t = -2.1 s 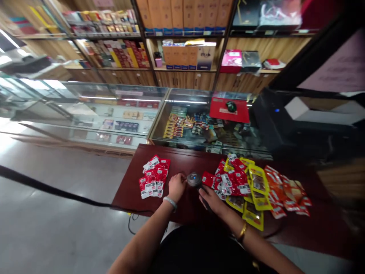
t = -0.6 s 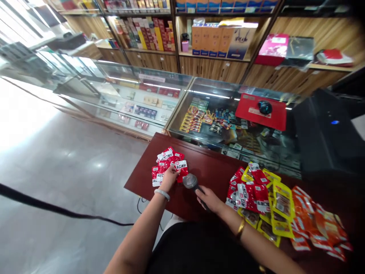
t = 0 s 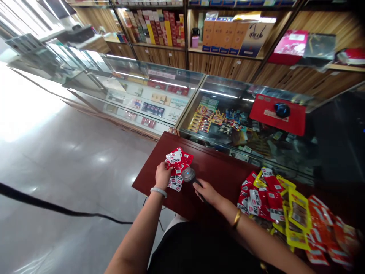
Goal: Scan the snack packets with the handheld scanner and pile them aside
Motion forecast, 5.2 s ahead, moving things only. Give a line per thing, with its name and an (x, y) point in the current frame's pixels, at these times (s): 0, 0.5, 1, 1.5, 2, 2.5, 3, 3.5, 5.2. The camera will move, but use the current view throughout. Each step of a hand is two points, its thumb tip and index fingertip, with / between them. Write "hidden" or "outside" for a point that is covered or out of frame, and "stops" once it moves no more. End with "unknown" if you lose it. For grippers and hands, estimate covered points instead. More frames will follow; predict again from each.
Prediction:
handheld barcode scanner: (189, 176) (236, 190) (282, 215) (270, 208) (218, 183) (189, 185) (198, 185) (246, 202) (208, 186)
red and white snack packet: hidden hidden (249, 192) (236, 186) (204, 179) (197, 181) (191, 183) stops
left hand: (172, 167)/(168, 164) (220, 181)/(223, 181) (256, 191)/(253, 187) (234, 183)/(233, 184) (201, 179)/(200, 181) unknown
right hand: (193, 183)/(191, 183) (242, 200)/(235, 202) (290, 226)/(278, 229) (278, 220)/(267, 223) (224, 191)/(221, 195) (192, 193)/(192, 192) (204, 194)/(202, 194) (254, 215)/(246, 216) (214, 195)/(211, 198)

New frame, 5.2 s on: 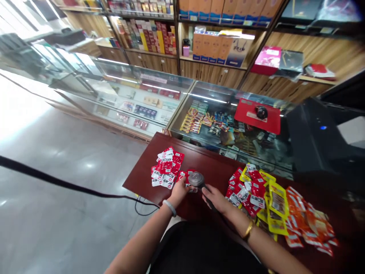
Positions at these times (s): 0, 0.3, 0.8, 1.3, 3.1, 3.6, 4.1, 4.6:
handheld barcode scanner: (197, 180) (186, 182) (206, 181) (262, 200) (185, 176) (197, 177) (252, 188) (276, 197)
red and white snack packet: hidden (177, 185) (181, 174) (190, 173) hidden hidden hidden hidden
red and white snack packet: hidden hidden hidden (251, 193) (178, 183) (171, 162) (185, 164) hidden
right hand: (202, 187)/(200, 191) (191, 189)/(189, 189) (211, 189)/(208, 192) (269, 211)/(260, 216) (189, 184)/(188, 185) (203, 184)/(199, 184) (257, 196)/(250, 202) (284, 206)/(273, 212)

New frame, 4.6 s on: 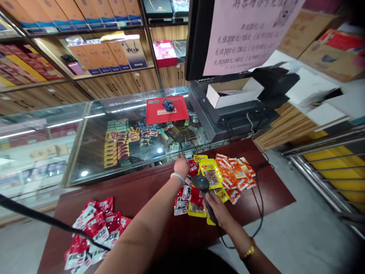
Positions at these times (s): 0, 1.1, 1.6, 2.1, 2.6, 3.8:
handheld barcode scanner: (201, 185) (161, 202) (101, 242) (86, 246) (85, 240) (187, 209)
red and white snack packet: (191, 164) (145, 193) (100, 233) (85, 237) (87, 231) (105, 193)
left hand: (192, 165)/(184, 158) (140, 197)/(137, 197) (89, 244)/(90, 244) (69, 252)/(72, 252) (73, 245)/(74, 245) (174, 191)/(173, 192)
right hand: (205, 193)/(206, 200) (165, 213)/(172, 217) (100, 254)/(115, 245) (82, 260)/(102, 246) (84, 252)/(101, 240) (190, 219)/(193, 223)

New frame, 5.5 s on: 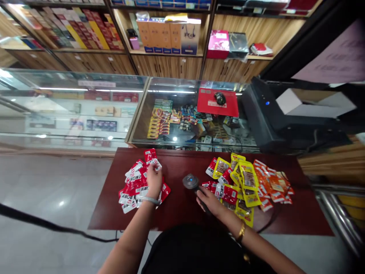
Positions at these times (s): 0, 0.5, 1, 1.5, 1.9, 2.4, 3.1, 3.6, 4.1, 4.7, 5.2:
handheld barcode scanner: (192, 183) (222, 183) (221, 182) (174, 177) (159, 183) (188, 186) (229, 194) (199, 189) (163, 194) (199, 193) (229, 199)
red and white snack packet: (212, 167) (213, 165) (205, 169) (166, 175) (150, 179) (142, 174) (146, 181) hidden hidden hidden hidden
red and white snack packet: hidden (211, 190) (211, 190) (211, 190) (211, 190) (211, 190) (212, 192) (184, 179) (158, 182) (162, 168) (159, 175)
left hand: (155, 168)/(152, 164) (208, 167)/(208, 163) (202, 169)/(201, 170) (166, 178)/(165, 181) (149, 181)/(149, 184) (148, 177)/(142, 171) (206, 187)/(205, 185) (182, 177)/(176, 175) (160, 182)/(156, 177) (165, 175)/(164, 169) (214, 185)/(216, 182)
right hand: (195, 190)/(194, 193) (227, 191)/(223, 195) (227, 190)/(223, 194) (178, 184)/(179, 186) (163, 190)/(165, 189) (193, 194)/(192, 195) (235, 202)/(232, 208) (204, 198)/(202, 200) (169, 202)/(170, 201) (205, 202)/(202, 203) (236, 210)/(230, 211)

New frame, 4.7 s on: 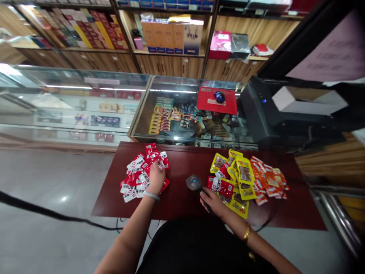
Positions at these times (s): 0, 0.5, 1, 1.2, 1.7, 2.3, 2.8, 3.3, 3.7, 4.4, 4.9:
handheld barcode scanner: (194, 184) (223, 191) (208, 184) (190, 181) (162, 185) (198, 183) (231, 191) (225, 186) (198, 178) (166, 182) (192, 177)
red and white snack packet: (214, 183) (214, 184) (193, 171) (179, 170) (157, 174) (162, 163) (164, 168) (164, 168) hidden hidden hidden
red and white snack packet: (223, 172) (223, 172) (223, 172) (223, 172) (223, 172) (223, 172) (220, 172) (212, 173) (185, 175) (142, 180) (153, 179)
left hand: (163, 168)/(162, 162) (210, 178)/(212, 176) (186, 169)/(185, 169) (174, 170)/(172, 169) (156, 175)/(155, 173) (165, 168)/(163, 163) (218, 173)/(215, 176) (210, 174)/(205, 176) (181, 180)/(177, 183) (140, 184)/(140, 188) (159, 180)/(157, 181)
right hand: (200, 192)/(197, 193) (229, 200)/(224, 202) (213, 192)/(210, 195) (195, 189)/(194, 190) (167, 191)/(169, 192) (204, 190)/(201, 193) (238, 199)/(229, 200) (231, 194)/(226, 198) (203, 185)/(201, 187) (170, 189)/(171, 187) (197, 187)/(197, 189)

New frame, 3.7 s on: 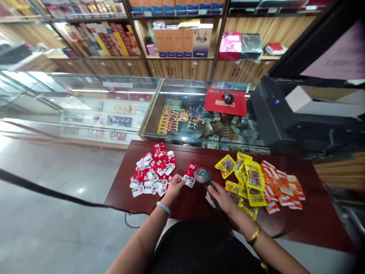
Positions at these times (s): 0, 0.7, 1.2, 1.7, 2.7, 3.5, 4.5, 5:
handheld barcode scanner: (203, 178) (171, 180) (198, 178) (238, 190) (179, 184) (184, 179) (241, 185) (212, 163)
red and white snack packet: (190, 175) (149, 176) (160, 177) (156, 177) hidden hidden hidden hidden
red and white snack packet: (227, 191) (227, 191) (227, 191) (221, 193) (172, 185) (169, 171) (181, 165) hidden
yellow snack packet: (226, 165) (226, 165) (226, 165) (226, 165) (226, 165) (226, 165) (223, 165) (197, 160)
left hand: (187, 179)/(182, 182) (148, 180)/(147, 185) (165, 178)/(163, 179) (220, 197)/(215, 186) (169, 184)/(167, 180) (166, 170)/(162, 166) (217, 170)/(214, 169) (194, 167)/(192, 167)
right hand: (208, 186)/(206, 188) (175, 187)/(176, 186) (202, 187)/(202, 190) (243, 200)/(240, 205) (183, 193)/(183, 194) (189, 189)/(188, 189) (248, 195)/(241, 200) (217, 170)/(215, 176)

